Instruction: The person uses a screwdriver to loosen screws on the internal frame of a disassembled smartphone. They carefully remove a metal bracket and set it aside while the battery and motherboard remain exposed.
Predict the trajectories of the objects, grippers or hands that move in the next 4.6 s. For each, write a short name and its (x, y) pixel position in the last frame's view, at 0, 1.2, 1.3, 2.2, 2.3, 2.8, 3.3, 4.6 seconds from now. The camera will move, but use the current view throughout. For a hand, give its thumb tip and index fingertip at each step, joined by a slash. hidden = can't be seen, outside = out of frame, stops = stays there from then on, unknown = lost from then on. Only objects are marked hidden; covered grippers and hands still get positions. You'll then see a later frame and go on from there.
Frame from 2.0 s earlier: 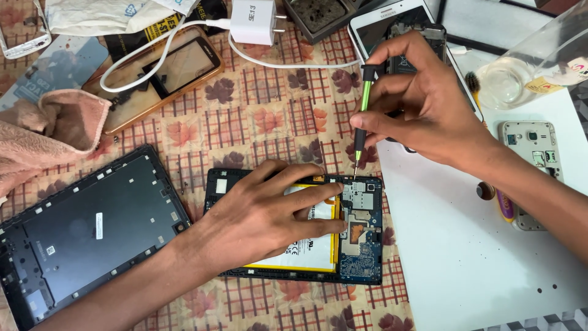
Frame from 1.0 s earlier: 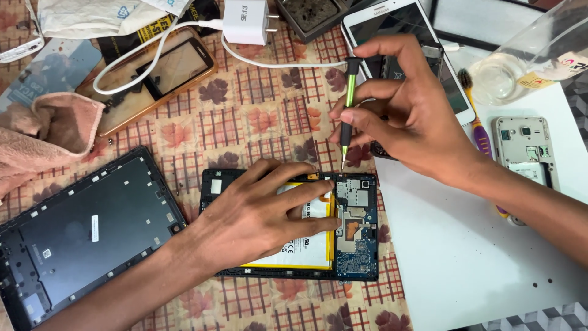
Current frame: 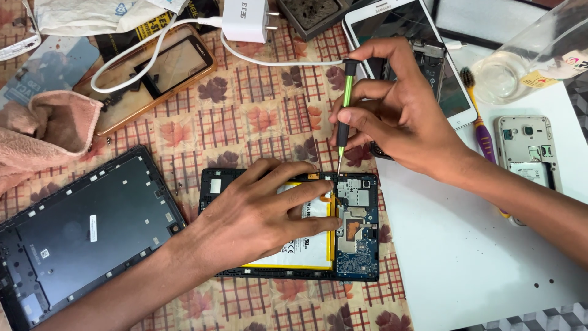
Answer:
green and black screwdriver: (345, 110) (357, 130) (366, 109) (328, 137) (328, 137) (350, 144) (399, 219) (398, 187)
opened tablet with yellow-edged battery: (289, 225) (287, 221) (285, 217) (283, 211) stops
small metal bracket: (354, 193) (354, 193) (354, 193) (331, 171) (332, 170) (390, 234) hidden (391, 204)
opened phone with black battery: (415, 83) (415, 83) (415, 83) (400, 105) (401, 103) (391, 105) (389, 114) (389, 114)
left hand: (293, 220)/(333, 224) (282, 212)/(329, 217) (289, 203)/(330, 205) (290, 200)/(323, 197) (291, 201)/(322, 200) (286, 192)/(323, 197) (287, 196)/(325, 198) (295, 220)/(329, 205)
right hand: (347, 114)/(355, 60) (347, 126)/(335, 76) (365, 119)/(341, 70) (350, 148)/(346, 135) (352, 148)/(346, 138) (341, 157)/(339, 155) (402, 247)/(394, 203) (388, 196)/(383, 174)

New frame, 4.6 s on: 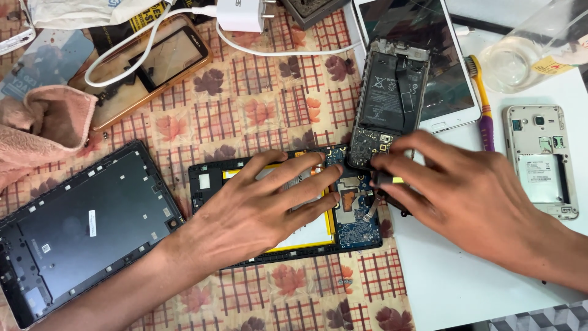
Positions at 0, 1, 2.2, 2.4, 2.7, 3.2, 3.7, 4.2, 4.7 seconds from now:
green and black screwdriver: (401, 180) (431, 182) (424, 184) (420, 185) stops
opened phone with black battery: (390, 107) (394, 99) stops
left hand: (296, 214)/(330, 199) (300, 210)/(321, 194) (310, 225)/(330, 205) (287, 209)/(304, 209) (304, 204)/(325, 190) (294, 204)/(317, 185) (298, 214)/(328, 194) (305, 222)/(317, 212) (304, 209)/(330, 192)
right hand: (390, 189)/(385, 168) (426, 187)/(417, 148) (420, 190)/(411, 145) (418, 191)/(411, 147) (415, 191)/(410, 149) (415, 189)/(407, 145) (414, 190)/(412, 148) (415, 189)/(410, 149) (411, 186)/(407, 146)

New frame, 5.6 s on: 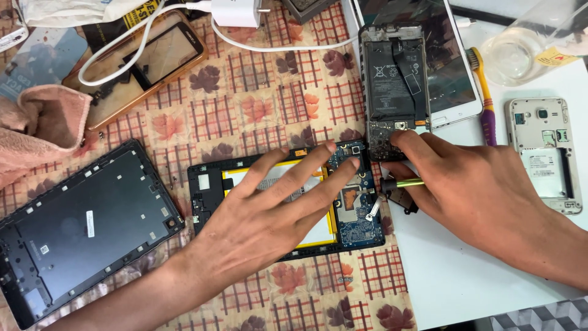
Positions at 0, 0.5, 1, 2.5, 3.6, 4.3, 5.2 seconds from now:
green and black screwdriver: (414, 182) (435, 173) (431, 179) (424, 179) (416, 182) stops
opened phone with black battery: (395, 94) (409, 89) stops
left hand: (302, 214)/(317, 199) (298, 202)/(345, 180) (305, 214)/(323, 200) (304, 208)/(336, 193) (307, 211)/(326, 197) (298, 203)/(324, 180) (301, 206)/(332, 192)
right hand: (406, 182)/(406, 148) (428, 175)/(434, 149) (412, 181)/(423, 153) (410, 182)/(422, 151) (414, 183)/(414, 151) (408, 178)/(415, 151) (407, 180)/(412, 151)

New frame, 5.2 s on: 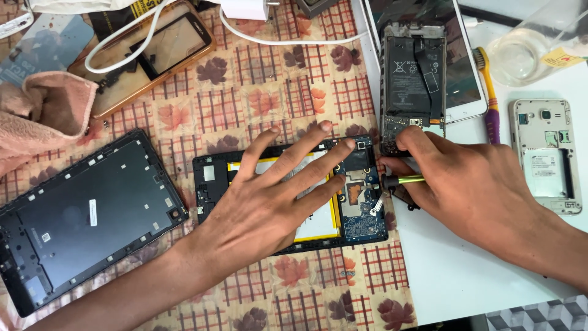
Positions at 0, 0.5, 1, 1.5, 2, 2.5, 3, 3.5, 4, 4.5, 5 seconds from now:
green and black screwdriver: (415, 178) (419, 174) (403, 185) (375, 189) (376, 187) (372, 191) (372, 189) (379, 186) (377, 187) (375, 185) (371, 187)
small metal bracket: (403, 193) (403, 193) (387, 188) hidden hidden hidden hidden hidden hidden hidden hidden
opened phone with black battery: (413, 90) (413, 92) (421, 103) stops
left hand: (303, 202)/(333, 188) (287, 184)/(328, 157) (300, 186)/(320, 154) (297, 184)/(316, 152) (299, 179)/(313, 147) (299, 180)/(317, 158) (296, 181)/(322, 144) (294, 184)/(327, 144) (294, 180)/(319, 146) stops
right hand: (408, 179)/(415, 150) (408, 175)/(425, 157) (387, 173)/(383, 154) (392, 174)/(345, 159) (393, 177)/(349, 153) (392, 178)/(346, 152) (383, 176)/(345, 148) (395, 174)/(354, 145) (392, 171)/(348, 152) (387, 170)/(345, 147) (386, 173)/(347, 150)

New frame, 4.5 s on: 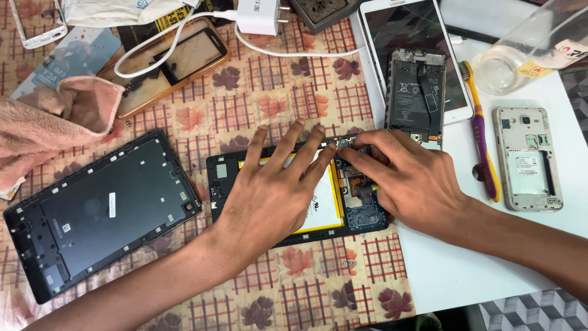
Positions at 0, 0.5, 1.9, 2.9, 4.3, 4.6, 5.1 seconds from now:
green and black screwdriver: (374, 188) (370, 190) (406, 166) (421, 159) (420, 117) (353, 46) (311, 26)
left hand: (298, 179)/(324, 147) (298, 181)/(323, 146) (295, 176)/(330, 149) (310, 196)/(334, 170) (316, 193)/(350, 167) (319, 190)/(351, 165) (319, 191)/(354, 164)
right hand: (385, 173)/(346, 151) (385, 177)/(348, 154) (374, 173)/(357, 153) (425, 156)/(374, 146) (405, 134)/(410, 88) (349, 66)/outside (309, 42)/(328, 4)

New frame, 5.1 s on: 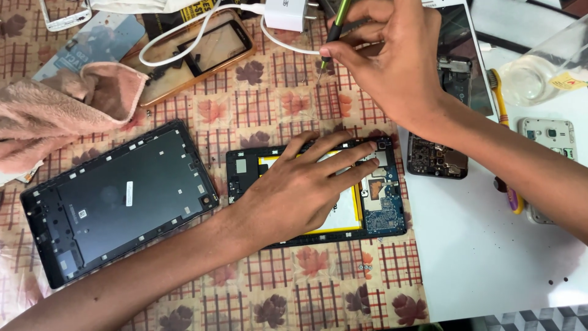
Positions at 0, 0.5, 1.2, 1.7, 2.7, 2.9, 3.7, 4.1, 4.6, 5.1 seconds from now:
green and black screwdriver: (337, 25) (343, 29) (452, 89) (446, 95) (449, 96) (451, 96) (454, 99) stops
right hand: (333, 41)/(357, 3) (338, 40)/(357, 16) (448, 102)/(510, 54) (439, 108)/(500, 64) (441, 113)/(504, 74) (442, 115)/(499, 76) (447, 117)/(503, 77) (448, 120)/(497, 83) (444, 118)/(498, 81) (445, 118)/(504, 75)

